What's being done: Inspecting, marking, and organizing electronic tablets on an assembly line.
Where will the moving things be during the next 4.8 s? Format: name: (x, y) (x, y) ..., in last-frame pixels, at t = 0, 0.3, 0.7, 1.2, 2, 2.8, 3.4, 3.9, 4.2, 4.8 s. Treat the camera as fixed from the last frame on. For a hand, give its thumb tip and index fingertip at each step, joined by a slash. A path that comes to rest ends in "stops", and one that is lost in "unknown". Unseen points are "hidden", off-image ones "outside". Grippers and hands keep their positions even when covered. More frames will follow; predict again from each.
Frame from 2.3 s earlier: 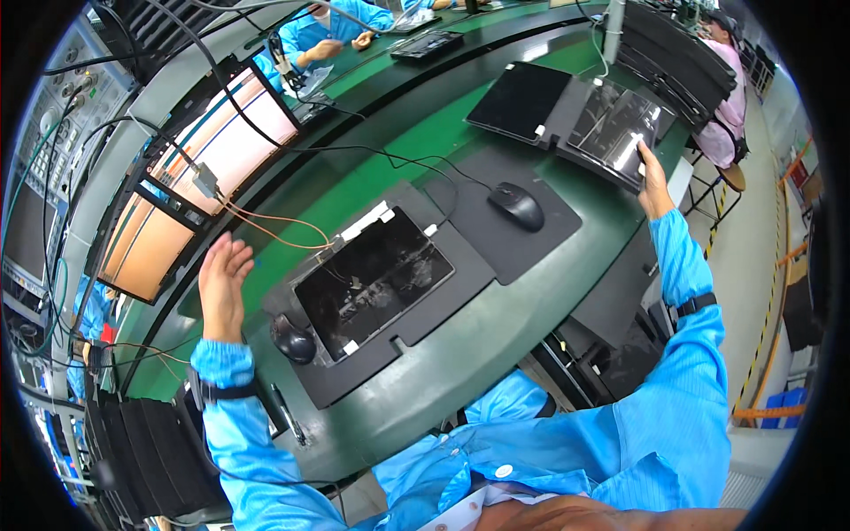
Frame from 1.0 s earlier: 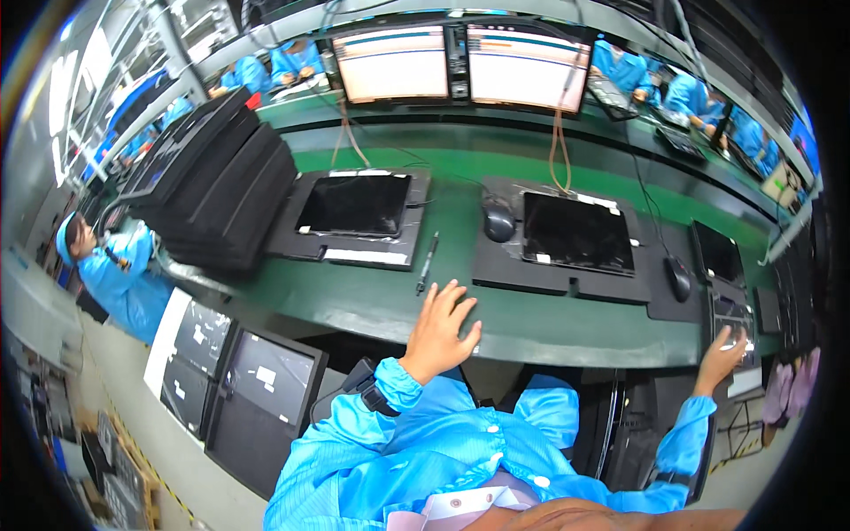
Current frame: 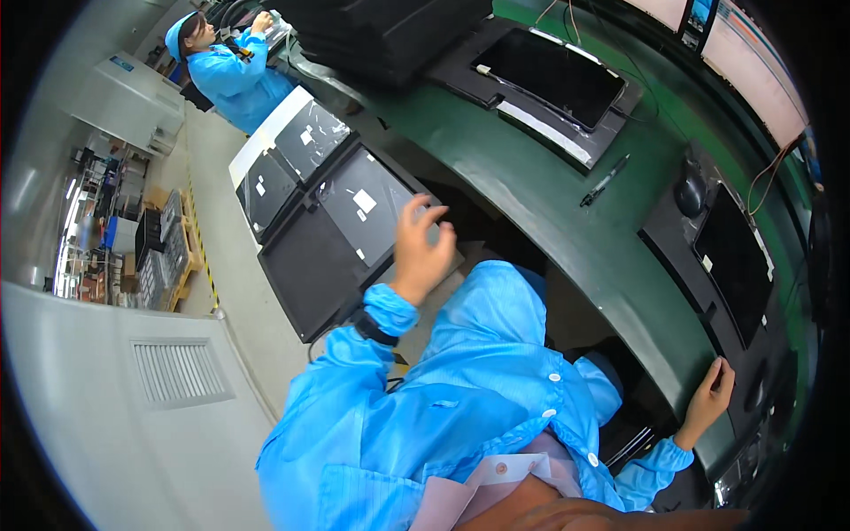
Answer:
black tablet in protective film: (734, 263) (734, 263) (734, 263) (734, 263) (734, 263) (734, 263) (734, 263) (746, 262) (453, 172) (332, 268)
black pen: (606, 181) (606, 181) (507, 182) (389, 192) (405, 210) (603, 209) stops
left hand: (444, 227)/(441, 211) (372, 238)/(349, 223) (374, 242)/(351, 224) (383, 241)/(347, 224) (385, 244)/(347, 223) (541, 138)/(513, 90) (702, 320)/(732, 285) (739, 317)/(755, 307) (415, 210)/(421, 194) (294, 287)/(286, 264)
right hand: (719, 363)/(721, 359) (716, 337)/(721, 325) (605, 189)/(605, 181) (372, 195)/(374, 194) (383, 208)/(382, 197) (610, 296)/(612, 280) (756, 327)/(760, 319) unknown

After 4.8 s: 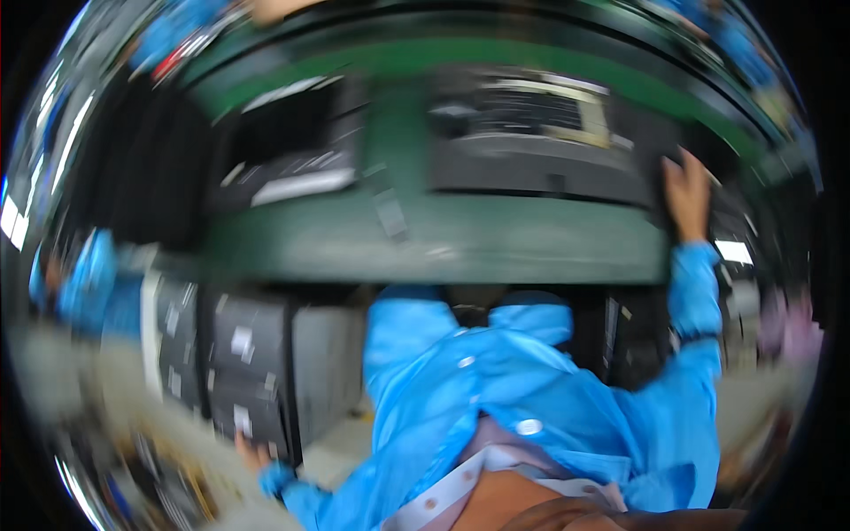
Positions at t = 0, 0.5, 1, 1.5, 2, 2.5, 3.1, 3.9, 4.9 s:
black tablet in protective film: (740, 248) (740, 248) (740, 248) (742, 250) (717, 181) (428, 204) (470, 301) (411, 203) (469, 177)
black cable with white plug: (625, 144) (625, 144) (625, 144) (625, 144) (625, 144) (628, 139) (563, 222) (504, 213) (550, 210)
left hand: (259, 436)/(239, 424) (236, 417)/(222, 422) (300, 304)/(291, 290) (496, 286)/(505, 276) (562, 199)/(618, 211) (374, 221)/(384, 221) (420, 328)/(421, 282) (360, 232)/(378, 224) (409, 217)/(417, 193)
right hand: (671, 166)/(682, 151) (665, 175)/(678, 155) (703, 204)/(728, 196) (708, 239)/(720, 227) (729, 255)/(738, 244) (625, 137)/(631, 141) (583, 215)/(574, 204) (519, 222)/(506, 200) (519, 226)/(493, 211)

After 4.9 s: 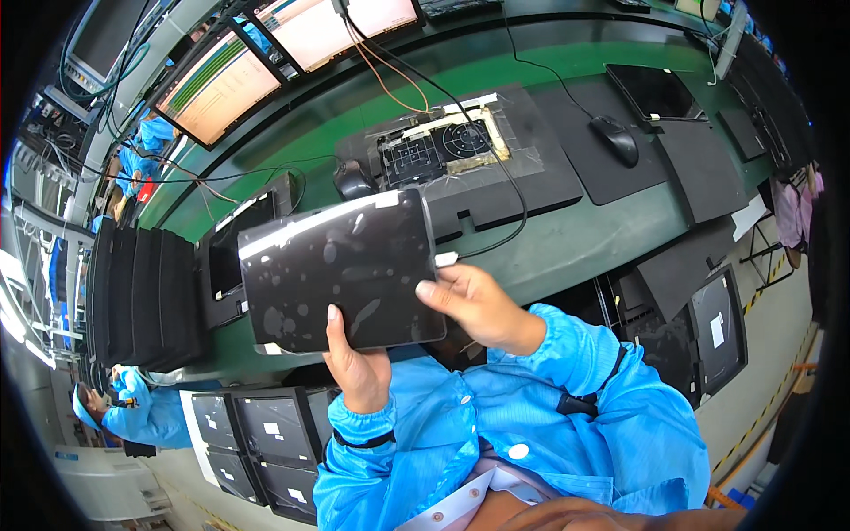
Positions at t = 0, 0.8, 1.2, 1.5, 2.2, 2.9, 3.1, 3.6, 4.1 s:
black tablet in protective film: (341, 272) (467, 152) (456, 156) (453, 153) stops
black tablet in protective film: (232, 246) (232, 246) (232, 246) (232, 246) (232, 246) (217, 267) (219, 411) (279, 447) (282, 455)
black cable with white plug: (446, 259) (549, 126) hidden hidden hidden hidden hidden (534, 132) (534, 132)
left hand: (330, 310)/(336, 284) (454, 217)/(412, 162) (448, 207)/(408, 164) (444, 203)/(406, 165) (326, 236)/(303, 220) (220, 298)/(204, 282) (231, 437)/(231, 425) (285, 477)/(282, 461) (279, 426)/(286, 407)
right hand: (420, 287)/(400, 278) (540, 128)/(525, 134) (517, 153)/(535, 142) (524, 185)/(513, 154) (313, 189)/(307, 178) (229, 220)/(206, 189) (279, 214)/(257, 184) (339, 198)/(339, 164) (326, 205)/(326, 168)

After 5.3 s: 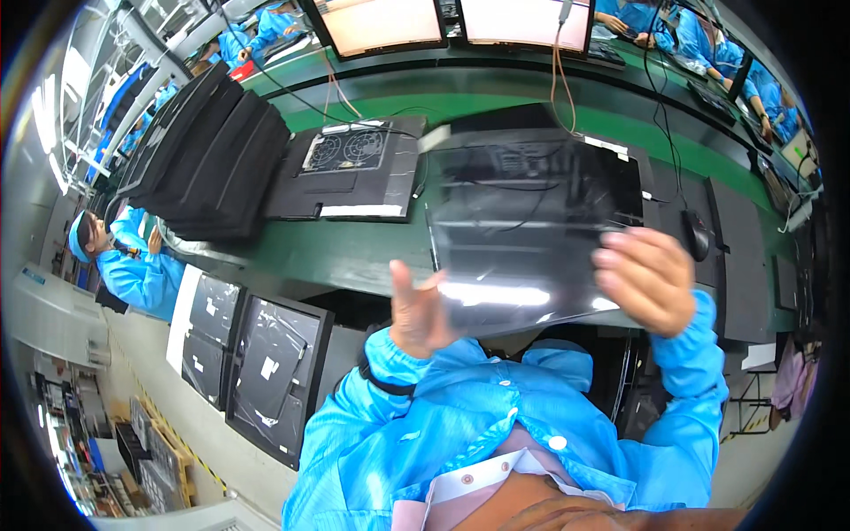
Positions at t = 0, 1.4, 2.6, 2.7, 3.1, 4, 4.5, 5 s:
black tablet in protective film: (529, 232) (316, 280) (355, 153) (355, 157) stops
black pen: (432, 239) (432, 239) (432, 239) (432, 239) (427, 234) (284, 353) (288, 326) (277, 316)
black cable with small plug: (416, 194) (362, 265) hidden hidden hidden hidden hidden hidden
left hand: (378, 261)/(486, 247) (316, 302)/(323, 284) (337, 183)/(311, 172) (343, 193)/(311, 171) (331, 301)/(318, 286) unknown
right hand: (616, 279)/(608, 273) (375, 271)/(369, 259) (393, 189)/(381, 177) (389, 187)/(381, 173) (432, 241)/(423, 230) (275, 364)/(281, 364) (278, 325)/(273, 306) (265, 327)/(281, 309)

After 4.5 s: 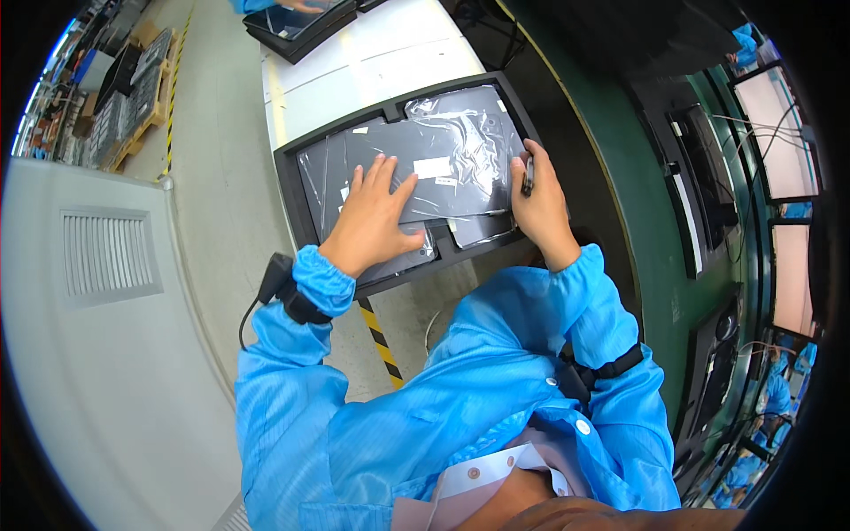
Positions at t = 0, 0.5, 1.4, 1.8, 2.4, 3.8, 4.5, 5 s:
black tablet in protective film: (432, 169) (425, 170) (271, 210) (272, 208) (276, 209) (482, 182) (653, 290) (325, 345)
black pen: (527, 177) (522, 149) (509, 179) (448, 207) (374, 217) (642, 406) (652, 404) (659, 403)
flat black foam tray: (663, 502) (663, 502) (663, 502) (663, 502) (663, 502) (663, 502) (643, 520) (680, 313)
left hand: (412, 229)/(411, 170) (424, 229)/(424, 169) (255, 236)/(265, 217) (257, 235)/(268, 215) (260, 234)/(269, 214) (447, 189)/(465, 185) (637, 271)/(641, 268) (289, 350)/(296, 306)
right hand: (518, 160)/(531, 136) (504, 141)/(520, 141) (480, 169)/(478, 171) (420, 198)/(417, 187) (349, 215)/(346, 205) (659, 390)/(674, 375) outside (658, 397)/(673, 377)

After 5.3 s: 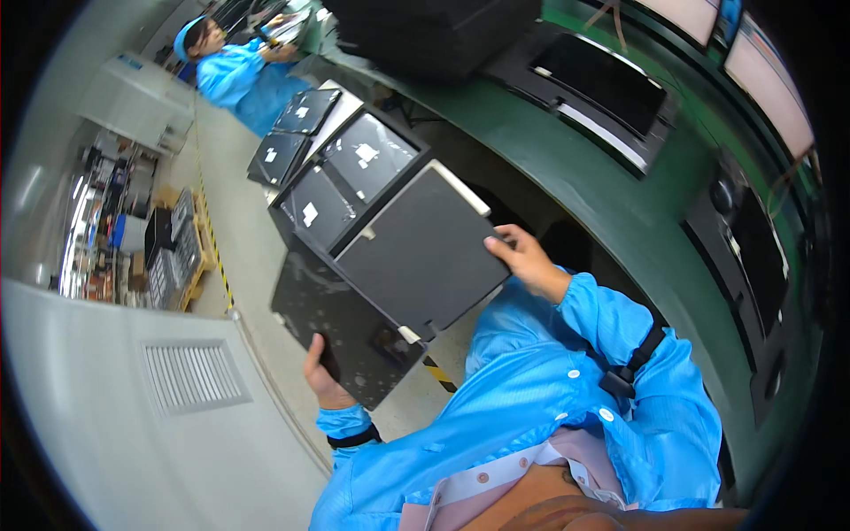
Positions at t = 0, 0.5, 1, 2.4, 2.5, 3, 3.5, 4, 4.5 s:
black tablet in protective film: (343, 325) (374, 302) (409, 224) (410, 207) (409, 206) (434, 205) stops
black pen: (506, 240) (482, 198) (522, 225) (472, 207) (482, 205) (668, 209) stops
flat black foam tray: (412, 259) (393, 227) (371, 236) stops
left hand: (313, 339)/(322, 317) (351, 315)/(358, 302) (388, 225)/(391, 219) (409, 217)/(394, 207) (406, 216)/(392, 206) (648, 234)/(660, 217) (648, 242)/(662, 218) (644, 236)/(654, 219) (640, 231)/(651, 217)
right hand: (486, 240)/(486, 236) (462, 195)/(466, 195) (505, 228)/(509, 207) (469, 232)/(474, 213) (489, 237)/(486, 222) (766, 242)/(769, 235) unknown

